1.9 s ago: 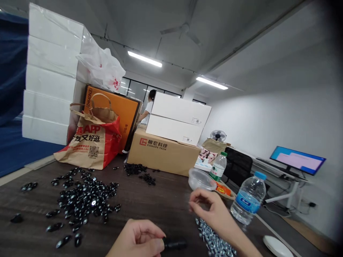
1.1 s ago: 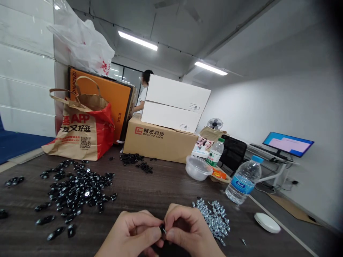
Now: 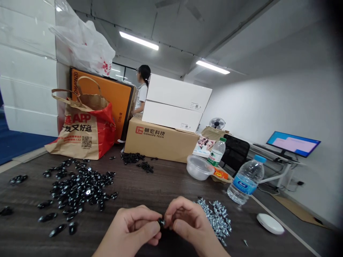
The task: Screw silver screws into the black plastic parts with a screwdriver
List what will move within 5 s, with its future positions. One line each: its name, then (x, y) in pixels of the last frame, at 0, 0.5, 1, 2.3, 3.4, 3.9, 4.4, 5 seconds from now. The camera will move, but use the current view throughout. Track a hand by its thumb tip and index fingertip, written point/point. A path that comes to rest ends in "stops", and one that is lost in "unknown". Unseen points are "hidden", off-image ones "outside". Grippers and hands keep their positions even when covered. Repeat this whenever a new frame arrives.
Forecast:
black-handled screwdriver: hidden (168, 223) hidden (167, 194) (180, 210) (177, 210) (177, 214) (178, 218)
black plastic part: (161, 223) (148, 196) (144, 194) (150, 208) (162, 231) (161, 231) (159, 232) (160, 234)
silver screw: (164, 223) (151, 196) (152, 195) hidden (164, 234) (163, 232) (160, 232) (161, 236)
left hand: (165, 223)/(166, 222) (150, 197)/(153, 197) (148, 197)/(148, 197) (151, 210)/(151, 211) (162, 229)/(165, 234) (161, 232)/(163, 238) (160, 233)/(163, 250) (162, 235)/(164, 252)
right hand: (168, 227)/(167, 218) (181, 222)/(174, 216) unknown

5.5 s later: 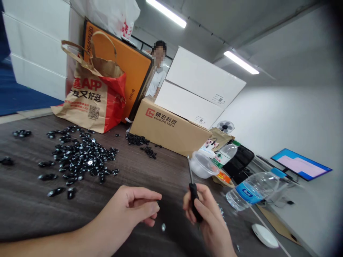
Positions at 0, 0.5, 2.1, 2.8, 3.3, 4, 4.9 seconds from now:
black-handled screwdriver: (193, 191) outside hidden (185, 203) (181, 199) (182, 198) (179, 197)
black plastic part: (158, 201) (152, 192) (162, 214) (164, 219) (162, 219) (161, 217) (161, 216)
silver screw: (238, 248) (238, 248) hidden (167, 219) (165, 214) (162, 212) (161, 211)
left hand: (161, 204)/(161, 199) (156, 195)/(154, 191) (170, 217)/(165, 215) (167, 218)/(171, 220) (166, 218)/(169, 221) (165, 216)/(167, 220) (164, 214)/(168, 217)
right hand: (196, 199)/(188, 191) (244, 245)/outside unknown

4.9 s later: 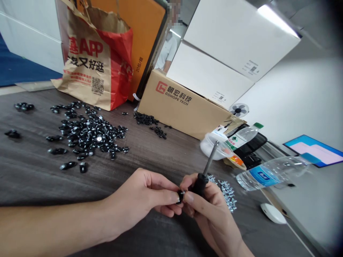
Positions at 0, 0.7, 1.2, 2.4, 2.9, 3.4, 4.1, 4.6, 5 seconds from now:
black-handled screwdriver: (202, 180) (206, 188) (207, 185) (289, 165) (247, 175) (241, 174) (232, 183) (216, 187) (208, 180)
black plastic part: (180, 197) (179, 201) (180, 197) (180, 196) (179, 195) (179, 196) (174, 185) (170, 174) (169, 171)
silver screw: (183, 193) (181, 196) (183, 192) (183, 191) (183, 190) (182, 190) (178, 184) (172, 175) (170, 171)
left hand: (185, 195)/(188, 199) (187, 199)/(190, 203) (189, 195)/(189, 197) (183, 193)/(181, 192) (183, 191)/(182, 192) (183, 193)/(182, 193) (178, 188)/(178, 184) (175, 178)/(173, 175) (173, 176)/(171, 172)
right hand: (184, 192)/(184, 188) (181, 194)/(181, 195) (181, 196)/(184, 189) (322, 145)/(305, 137) (273, 154)/(264, 154) (266, 154)/(259, 154) (252, 178)/(254, 172) (240, 186)/(233, 186) (238, 179)/(225, 185)

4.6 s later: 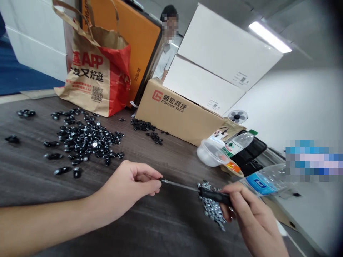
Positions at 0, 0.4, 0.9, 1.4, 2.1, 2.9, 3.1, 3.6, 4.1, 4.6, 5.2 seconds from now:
black-handled screwdriver: (206, 193) (199, 186) (199, 186) stops
right hand: (227, 192)/(223, 193) (227, 185)/(216, 191) (228, 186)/(216, 194) (228, 187)/(216, 196) (223, 184)/(217, 201) (223, 187)/(215, 202) (224, 187)/(213, 195) (226, 191)/(214, 199) (227, 188)/(215, 197) (228, 189)/(216, 200) (227, 191)/(214, 197)

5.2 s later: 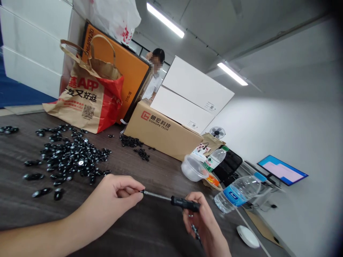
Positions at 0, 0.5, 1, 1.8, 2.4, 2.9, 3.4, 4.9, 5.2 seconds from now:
black-handled screwdriver: (177, 201) (177, 203) (176, 205) (185, 204) (219, 190) (227, 196) (221, 207) (198, 207) (185, 217)
silver screw: hidden hidden hidden hidden hidden hidden hidden (175, 222) (164, 233)
left hand: (143, 195)/(146, 196) (144, 194)/(146, 195) (143, 193)/(146, 193) (121, 180)/(123, 183) (154, 160)/(153, 155) (160, 166)/(160, 161) (161, 170)/(160, 165) (160, 226)/(161, 223) (162, 229)/(160, 230)
right hand: (199, 201)/(191, 209) (199, 201)/(191, 211) (196, 199)/(189, 215) (194, 191)/(201, 221) (215, 193)/(210, 192) (215, 192)/(219, 205) (210, 209)/(210, 210) (175, 218)/(176, 219) (162, 243)/(166, 237)

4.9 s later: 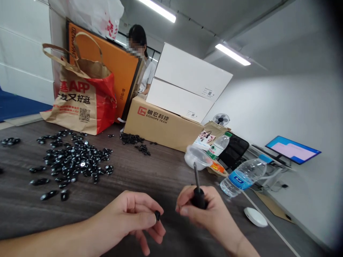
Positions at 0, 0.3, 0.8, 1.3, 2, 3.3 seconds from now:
black-handled screwdriver: (199, 194) (187, 205) (181, 205) (179, 206) (179, 211) (189, 196)
black plastic part: (157, 215) (158, 217) (159, 222) (159, 223) (157, 226) (143, 187)
silver screw: (177, 210) (166, 221) (164, 224) (163, 225) (159, 227) (146, 187)
left hand: (161, 215)/(163, 212) (163, 217)/(162, 219) (165, 218)/(164, 223) (162, 223)/(163, 226) (163, 227)/(163, 238) (147, 186)/(148, 186)
right hand: (177, 207)/(179, 207) (165, 230)/(169, 225) (163, 231)/(166, 224) (163, 235)/(164, 223) (159, 235)/(163, 228) (204, 194)/(209, 200)

